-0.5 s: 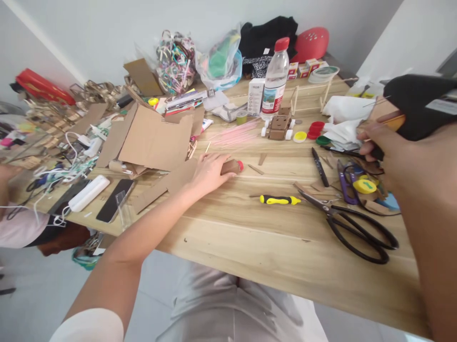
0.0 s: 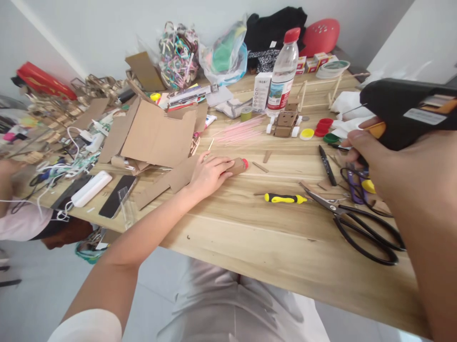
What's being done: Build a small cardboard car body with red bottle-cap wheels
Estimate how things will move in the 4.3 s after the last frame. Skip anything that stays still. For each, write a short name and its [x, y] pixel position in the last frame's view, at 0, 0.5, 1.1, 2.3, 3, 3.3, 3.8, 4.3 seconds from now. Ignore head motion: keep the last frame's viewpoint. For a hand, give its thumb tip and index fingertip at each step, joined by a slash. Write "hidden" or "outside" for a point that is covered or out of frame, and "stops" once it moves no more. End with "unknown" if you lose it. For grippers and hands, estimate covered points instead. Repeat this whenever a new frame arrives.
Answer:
black hot glue gun: [414, 106] [416, 107] [333, 140] [311, 149] [247, 181] [237, 187] [265, 186] [312, 149]
small cardboard car body with red wheels: [236, 166] [238, 166] [238, 173] [230, 180] [211, 182] [209, 181] [224, 182] [229, 182]
left hand: [230, 172]/[236, 166] [230, 170]/[235, 163] [226, 170]/[230, 166] [224, 192]/[230, 160] [222, 197]/[225, 164] [222, 197]/[225, 163] [184, 136]/[188, 148] [218, 192]/[220, 175]
right hand: [330, 118]/[353, 139] [326, 119]/[357, 139] [290, 157]/[307, 167] [275, 169]/[290, 174] [229, 198]/[252, 205] [225, 199]/[238, 205] [245, 201]/[279, 215] [286, 160]/[301, 179]

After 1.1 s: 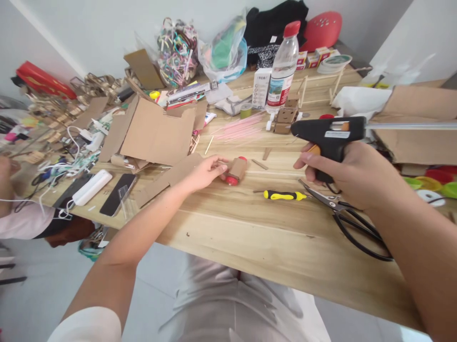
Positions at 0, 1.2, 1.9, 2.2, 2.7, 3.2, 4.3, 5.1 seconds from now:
black hot glue gun: [332, 135] [310, 145] [245, 178] [236, 184] [263, 182] [310, 144] [306, 146] [330, 133]
small cardboard car body with red wheels: [237, 170] [229, 177] [210, 179] [208, 179] [222, 180] [228, 180] [230, 162] [230, 162]
left hand: [226, 168]/[229, 164] [224, 189]/[229, 157] [222, 194]/[224, 162] [221, 195]/[224, 161] [183, 134]/[187, 146] [218, 189]/[220, 172] [209, 156]/[210, 161] [249, 178]/[253, 180]
right hand: [288, 153]/[305, 163] [274, 165]/[289, 171] [228, 196]/[250, 202] [224, 197]/[237, 202] [243, 198]/[278, 212] [284, 156]/[300, 175] [276, 160]/[293, 175] [290, 147]/[303, 151]

